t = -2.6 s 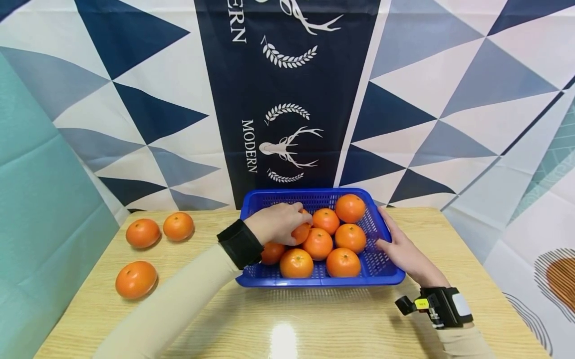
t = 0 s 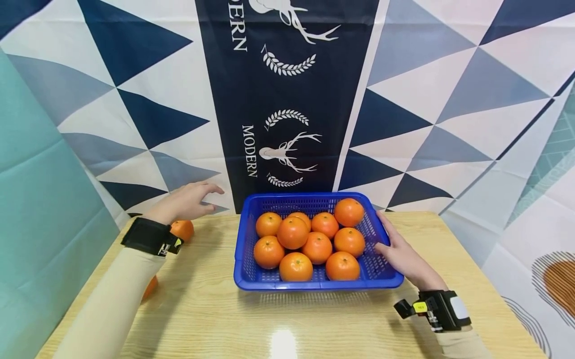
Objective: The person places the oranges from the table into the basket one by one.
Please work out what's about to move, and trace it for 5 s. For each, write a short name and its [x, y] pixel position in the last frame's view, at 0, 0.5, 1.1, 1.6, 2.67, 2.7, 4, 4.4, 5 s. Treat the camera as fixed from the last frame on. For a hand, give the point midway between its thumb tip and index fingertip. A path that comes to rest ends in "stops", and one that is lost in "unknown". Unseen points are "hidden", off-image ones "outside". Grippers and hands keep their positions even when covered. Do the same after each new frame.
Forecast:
orange: [180, 230] [180, 230] [180, 230] [180, 230] [180, 230] [180, 230] [205, 213] [224, 211] [245, 212]
left hand: [231, 201] [218, 205] [205, 210] [209, 220] [203, 231] [202, 231] [227, 217] [245, 214] [265, 214]

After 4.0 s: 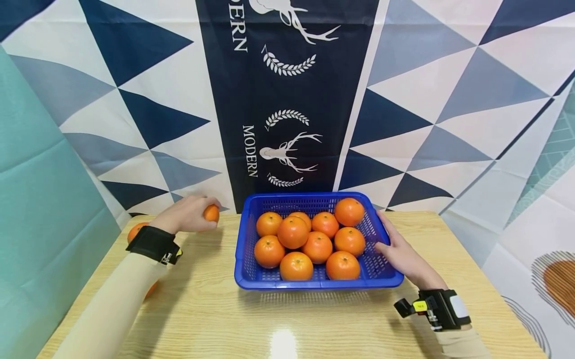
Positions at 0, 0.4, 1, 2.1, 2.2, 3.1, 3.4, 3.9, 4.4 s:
orange: [206, 212] [224, 211] [245, 211] [314, 209] [319, 210] [344, 225] [342, 229] [342, 236] [341, 237]
left hand: [228, 217] [245, 213] [265, 214] [336, 215] [340, 216] [366, 233] [365, 236] [365, 242] [366, 245]

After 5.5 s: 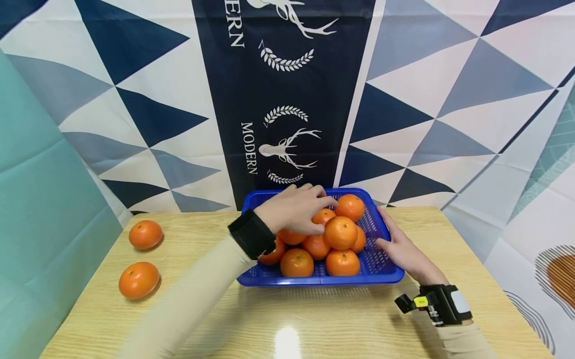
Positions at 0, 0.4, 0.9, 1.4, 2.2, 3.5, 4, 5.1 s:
left hand: [340, 218] [321, 216] [297, 207] [265, 200] [216, 205] [165, 216] [165, 219] [165, 230]

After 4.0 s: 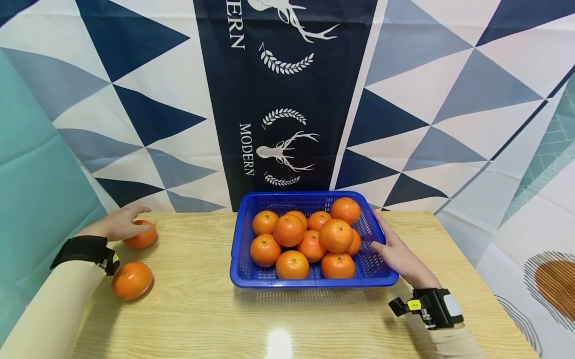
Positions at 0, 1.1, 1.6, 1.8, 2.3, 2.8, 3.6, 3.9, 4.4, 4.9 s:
orange: [140, 234] [141, 234] [142, 234] [141, 234] [143, 228] [151, 211] [181, 204] [206, 207] [233, 219] [246, 213]
left hand: [159, 219] [160, 230] [160, 233] [160, 234] [162, 227] [166, 210] [198, 205] [223, 209] [250, 222] [262, 216]

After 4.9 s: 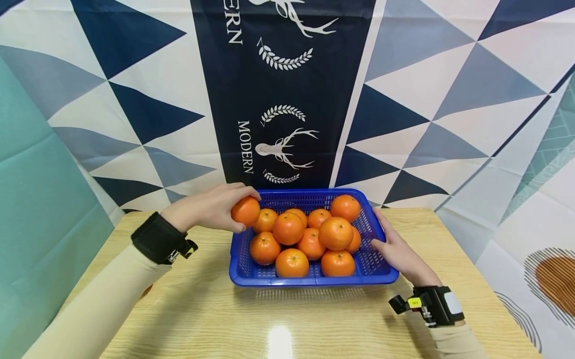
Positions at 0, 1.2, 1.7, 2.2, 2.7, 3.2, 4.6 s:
orange: [244, 211] [257, 193] [263, 199] stops
left hand: [261, 214] [273, 192] [278, 200] [276, 200] [275, 200] [263, 196] [216, 229]

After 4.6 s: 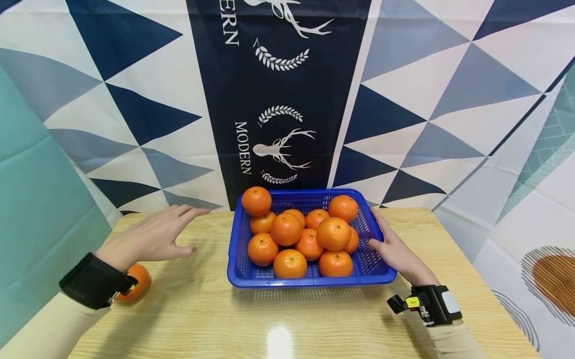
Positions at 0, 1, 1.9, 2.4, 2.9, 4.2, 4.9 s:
orange: [129, 282] [129, 282] [129, 282] [129, 282] [131, 284] [149, 255] [191, 239]
left hand: [214, 230] [170, 251] [156, 263] [157, 273] [156, 280] [172, 252] [214, 242]

